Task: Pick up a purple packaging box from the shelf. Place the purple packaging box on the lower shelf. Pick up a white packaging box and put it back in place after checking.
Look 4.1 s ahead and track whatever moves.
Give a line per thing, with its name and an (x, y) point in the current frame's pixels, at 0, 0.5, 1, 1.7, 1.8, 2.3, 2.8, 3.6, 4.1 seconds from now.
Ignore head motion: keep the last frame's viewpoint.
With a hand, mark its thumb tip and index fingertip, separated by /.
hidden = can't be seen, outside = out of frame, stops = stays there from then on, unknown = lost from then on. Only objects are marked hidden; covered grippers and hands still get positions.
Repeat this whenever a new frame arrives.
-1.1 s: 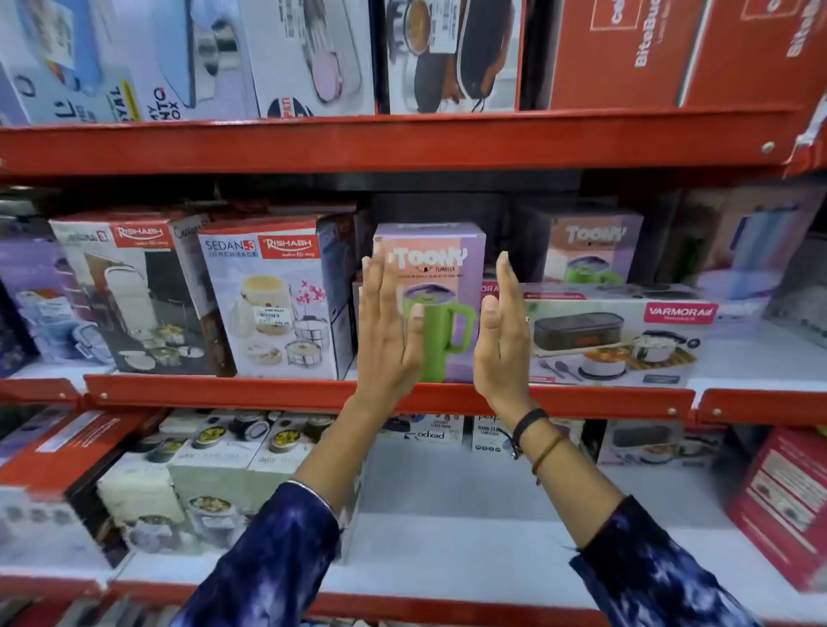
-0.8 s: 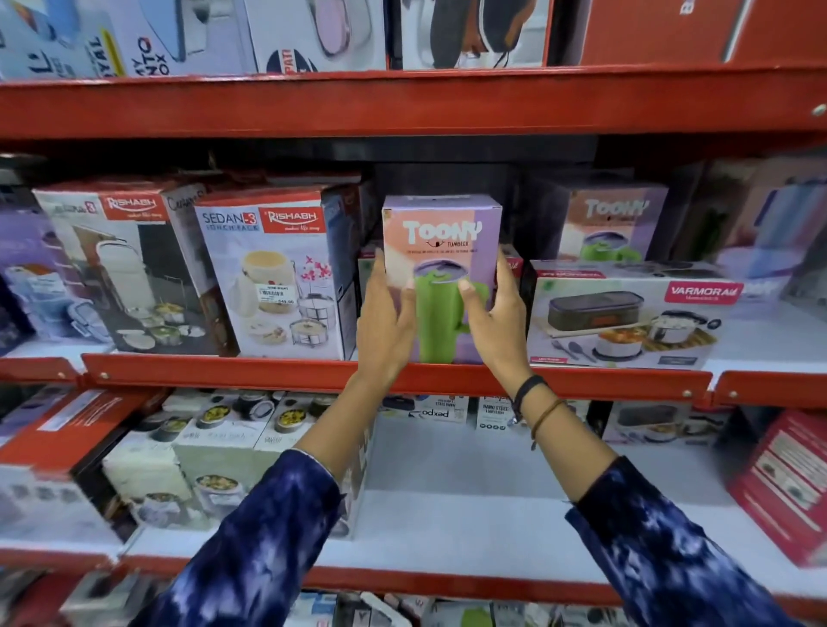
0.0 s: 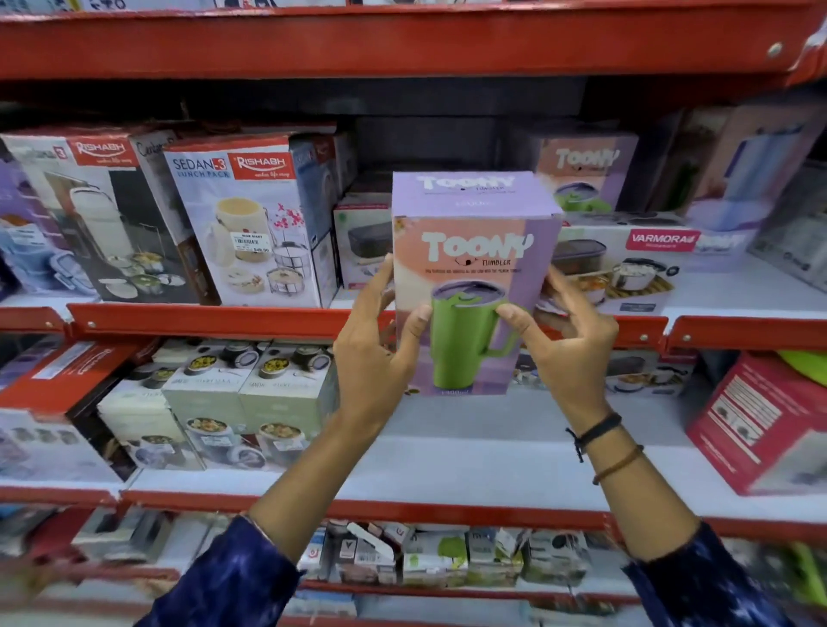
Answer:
purple Toony tumbler box: (465, 297) (482, 414) (482, 433) stops
white Varmora lunch box package: (612, 268) (612, 268) (612, 268) (612, 268) (612, 268) (602, 242) (577, 277) (462, 232) (418, 254)
left hand: (423, 304)/(390, 260) (446, 427)/(429, 397) (443, 442)/(443, 419) (507, 315)/(499, 289) (514, 284)/(499, 257) (504, 249)/(496, 228) (464, 284)/(450, 260) (363, 251)/(352, 229) (356, 272)/(327, 248)
right hand: (505, 303)/(543, 261) (514, 426)/(533, 388) (516, 441)/(519, 412) (644, 311)/(658, 287) (669, 276)/(692, 257) (687, 267)/(697, 243) (681, 295)/(689, 276) (555, 252)/(566, 228) (502, 268)/(505, 252)

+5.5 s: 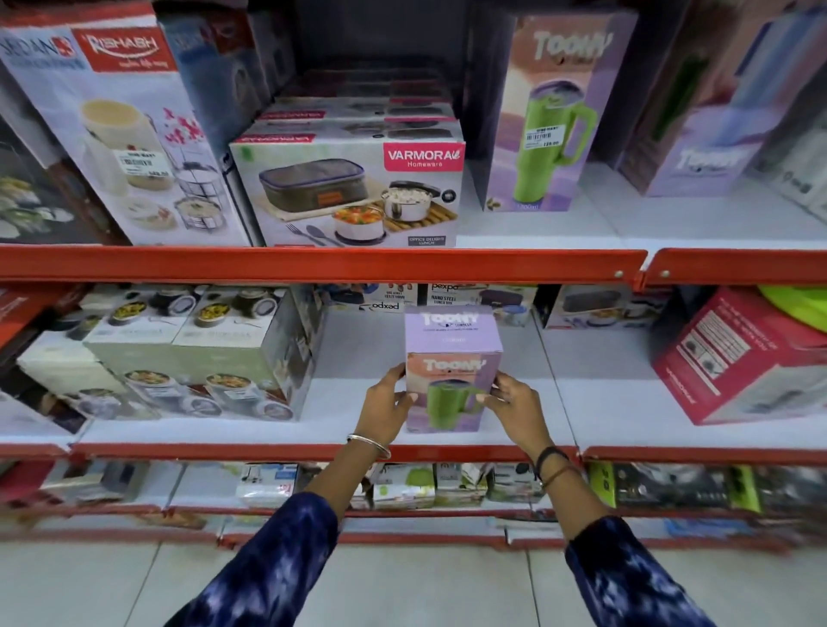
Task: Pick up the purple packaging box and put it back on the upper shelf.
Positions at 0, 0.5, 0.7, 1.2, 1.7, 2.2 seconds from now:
purple Toony tumbler box: (450, 381) (467, 344) (478, 320) (528, 275) (615, 116) (574, 145)
left hand: (410, 396)/(406, 365) (413, 355)/(400, 323) (421, 318)/(409, 284) (460, 273)/(447, 233) (542, 144)/(521, 91) (524, 147)/(509, 118)
right hand: (482, 399)/(480, 372) (519, 353)/(533, 322) (538, 322)/(550, 293) (578, 292)/(603, 247) (642, 166)/(691, 113) (604, 172)/(624, 136)

